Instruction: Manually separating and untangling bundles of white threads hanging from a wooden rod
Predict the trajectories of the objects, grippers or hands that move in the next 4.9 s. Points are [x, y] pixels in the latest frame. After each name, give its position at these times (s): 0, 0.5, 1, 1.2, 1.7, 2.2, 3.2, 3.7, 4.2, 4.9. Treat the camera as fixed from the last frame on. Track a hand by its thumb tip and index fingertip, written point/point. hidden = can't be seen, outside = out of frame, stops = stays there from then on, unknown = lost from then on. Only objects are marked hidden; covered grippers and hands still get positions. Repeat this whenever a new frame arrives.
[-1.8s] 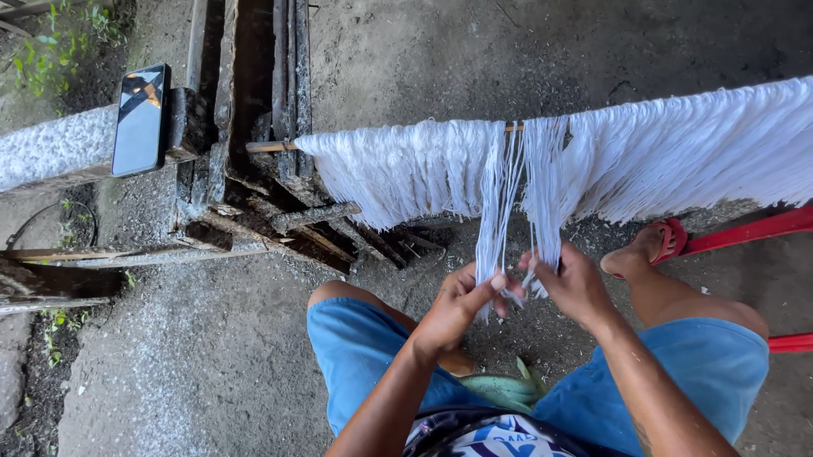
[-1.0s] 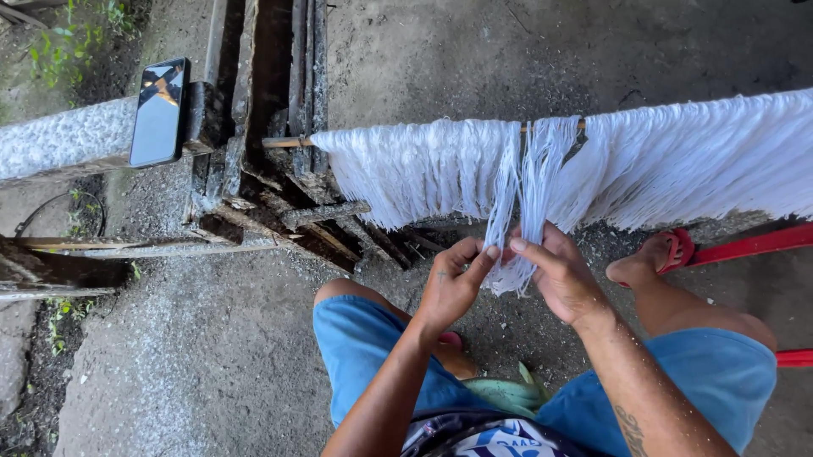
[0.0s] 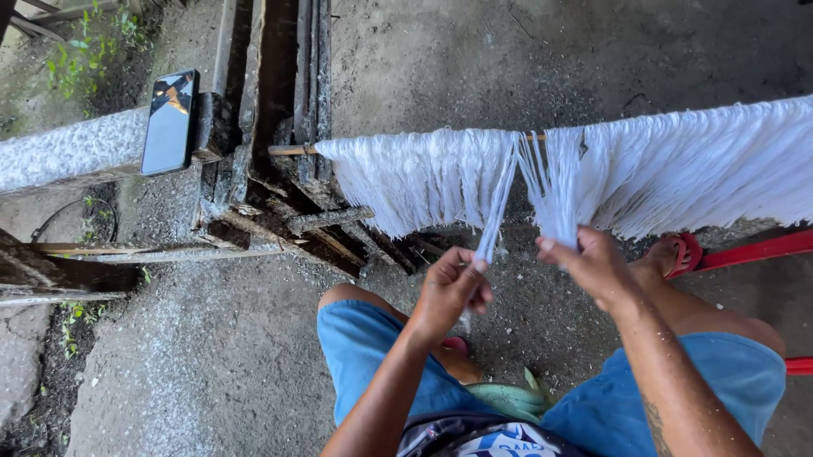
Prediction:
bundle of white threads: [554, 203] [553, 213] [543, 223] [560, 219] [566, 221] [561, 223] [622, 180] [515, 158] [515, 172] [554, 167]
left hand: [485, 263]/[486, 265] [465, 257]/[479, 257] [498, 281]/[496, 283] [478, 279]/[479, 281] [471, 282]/[485, 279] [498, 305]/[505, 316] [486, 168]/[481, 156] [478, 160]/[485, 129] [480, 161]/[485, 110] [499, 166]/[487, 136]
right hand: [541, 241]/[544, 250] [547, 251]/[536, 254] [501, 265]/[507, 272] [531, 261]/[532, 267] [540, 261]/[537, 263] [499, 282]/[498, 288] [646, 274]/[649, 272] [518, 148]/[522, 127] [516, 151]/[523, 147] [547, 160]/[529, 177]

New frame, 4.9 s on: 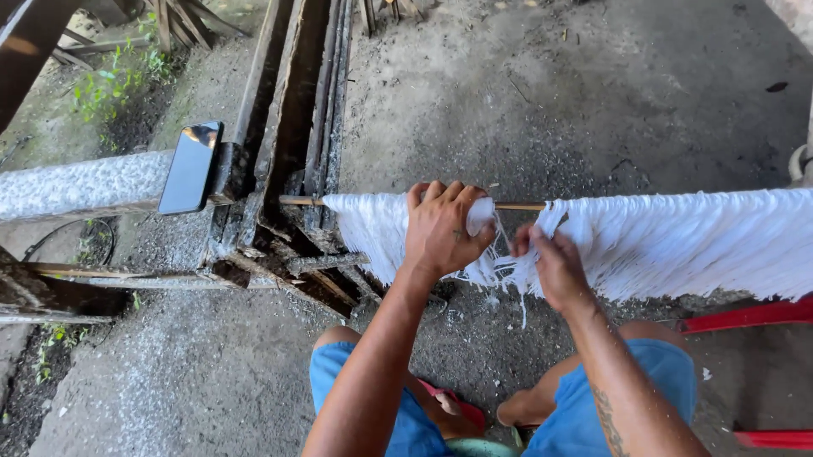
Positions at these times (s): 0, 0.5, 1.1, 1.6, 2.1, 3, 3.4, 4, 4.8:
bundle of white threads: [540, 239] [539, 266] [547, 286] [537, 276] [543, 278] [534, 275] [538, 274] [540, 275] [532, 274]
left hand: [492, 230]/[481, 201] [514, 258]/[523, 231] [506, 280]/[504, 286] [538, 323]/[530, 316] [505, 303]/[514, 301] [524, 317]/[524, 305] [546, 329]/[538, 323] [547, 332]/[536, 325] [535, 331]/[523, 335]
right hand: [536, 226]/[519, 240] [518, 306]/[507, 311] [536, 348]/[512, 361] [535, 310]/[528, 307] [569, 306]/[552, 308] [521, 365]/[506, 368] [557, 323]/[549, 316] [542, 321]/[538, 319] [527, 321]/[526, 316]

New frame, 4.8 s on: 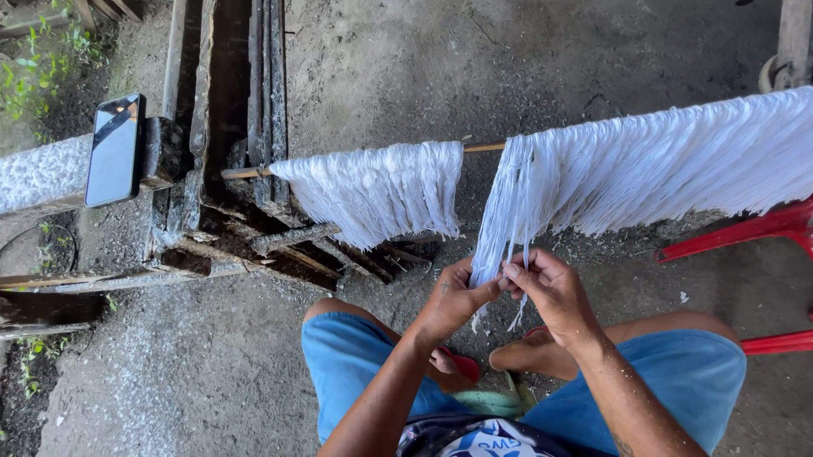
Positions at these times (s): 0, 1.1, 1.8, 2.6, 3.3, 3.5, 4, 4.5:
bundle of white threads: [503, 218] [509, 219] [502, 224] [517, 206] [512, 213] [520, 211] [516, 215] [512, 219]
left hand: [514, 278]/[502, 283] [524, 265]/[530, 258] [522, 279]/[518, 278] [452, 241]/[459, 243] [484, 255]/[483, 257] [463, 248]/[465, 247] [479, 269]/[474, 274] [494, 265]/[490, 266]
right hand: [506, 268]/[505, 264] [506, 355]/[498, 349] [550, 245]/[552, 246] [529, 236]/[518, 234] [502, 252]/[500, 247] [533, 248]/[523, 247] [528, 250]/[531, 245] [490, 256]/[492, 257]

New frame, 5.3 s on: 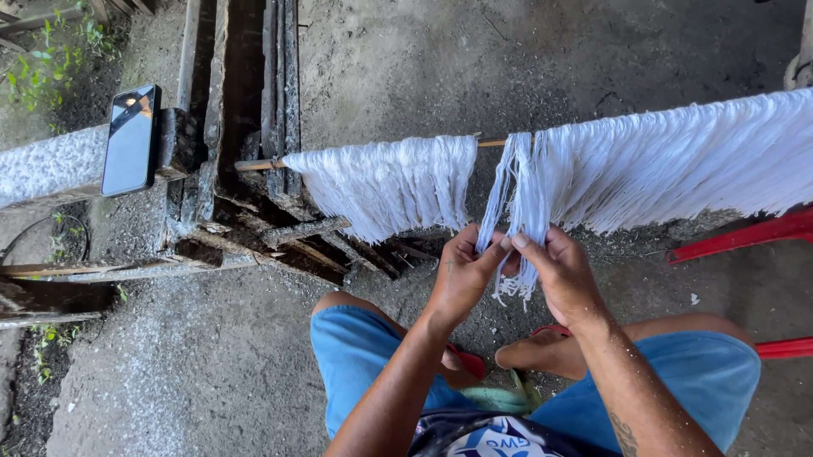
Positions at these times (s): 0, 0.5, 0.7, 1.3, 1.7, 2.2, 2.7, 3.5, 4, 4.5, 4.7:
bundle of white threads: [525, 209] [539, 206] [527, 215] [527, 213] [524, 212] [522, 215] [535, 210] [547, 205] [521, 212] [526, 219] [532, 221]
left hand: [517, 240]/[514, 244] [473, 230]/[479, 233] [499, 268]/[500, 266] [505, 284]/[501, 290] [506, 297]/[494, 310] [499, 277]/[494, 277] [467, 269]/[472, 278] [486, 290]/[487, 301] [480, 267]/[481, 266] [489, 281]/[485, 284] [461, 270]/[472, 273]
right hand: [514, 236]/[512, 244] [548, 226]/[541, 230] [521, 249]/[523, 249] [542, 258]/[532, 247] [528, 254]/[520, 250] [483, 261]/[484, 266] [531, 261]/[528, 258] [548, 251]/[552, 251] [486, 257]/[492, 261] [504, 263]/[508, 262] [530, 258]/[522, 257]

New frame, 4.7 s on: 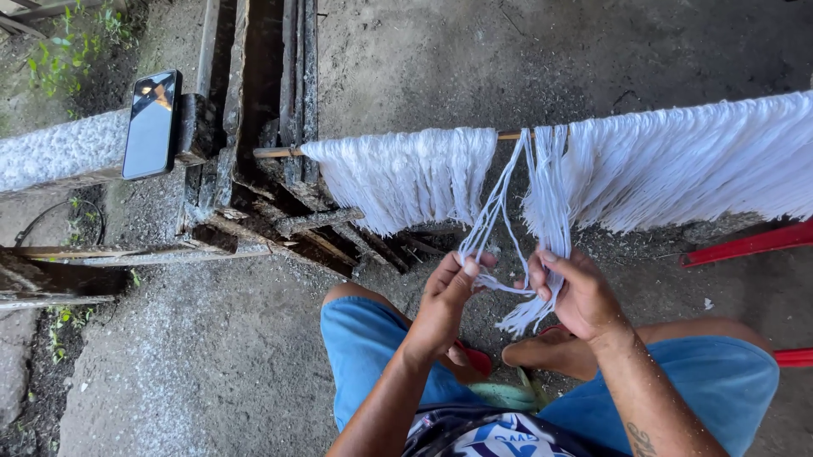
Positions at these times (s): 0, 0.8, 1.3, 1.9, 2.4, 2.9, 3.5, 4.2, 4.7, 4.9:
bundle of white threads: [546, 216] [553, 210] [541, 216] [531, 221] [525, 221] [566, 204] [610, 196] [519, 175] stops
left hand: [473, 263]/[483, 266] [470, 281]/[475, 271] [458, 270]/[462, 273] [488, 274]/[494, 282] [478, 273]/[489, 300] [456, 297]/[458, 319] [482, 245]/[480, 252] [467, 141]/[477, 134] [479, 154]/[476, 133] [492, 152]/[476, 131]
right hand: [542, 253]/[535, 252] [541, 251]/[538, 263] [512, 263]/[517, 263] [490, 286]/[487, 268] [506, 255]/[503, 268] [572, 243]/[565, 254] [643, 251]/[642, 247] [554, 143]/[555, 137] [560, 142]/[560, 136] [546, 151]/[534, 128]

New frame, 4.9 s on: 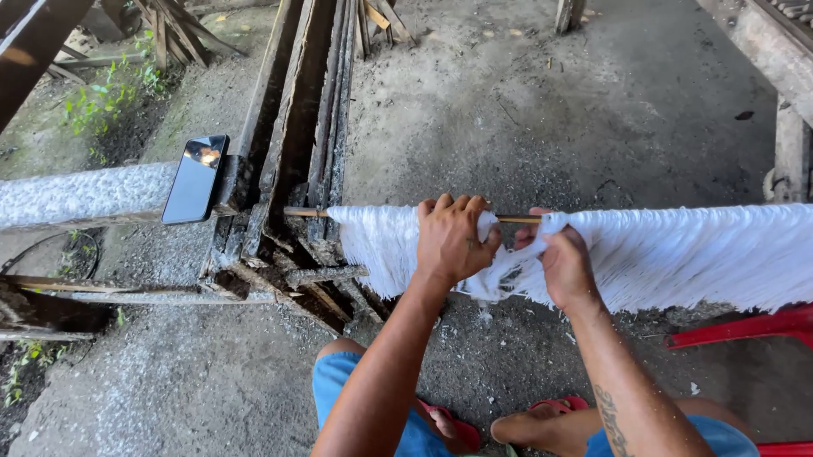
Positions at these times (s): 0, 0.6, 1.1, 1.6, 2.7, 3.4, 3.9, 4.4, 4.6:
bundle of white threads: [523, 256] [535, 280] [553, 297] [540, 291] [532, 266] [532, 266] [531, 258] [533, 268] [528, 277]
left hand: [496, 231]/[484, 212] [506, 250]/[522, 229] [515, 300]/[494, 307] [535, 302]/[533, 302] [497, 236]/[507, 243] [527, 238]/[523, 246] [509, 231]/[510, 238] [507, 226]/[510, 238] [519, 239]/[520, 249]
right hand: [543, 235]/[533, 214] [515, 309]/[507, 308] [555, 346]/[539, 359] [529, 322]/[516, 323] [563, 247]/[571, 250] [556, 245]/[555, 249] [567, 233]/[573, 236] [567, 228]/[568, 233] [536, 244]/[532, 249]

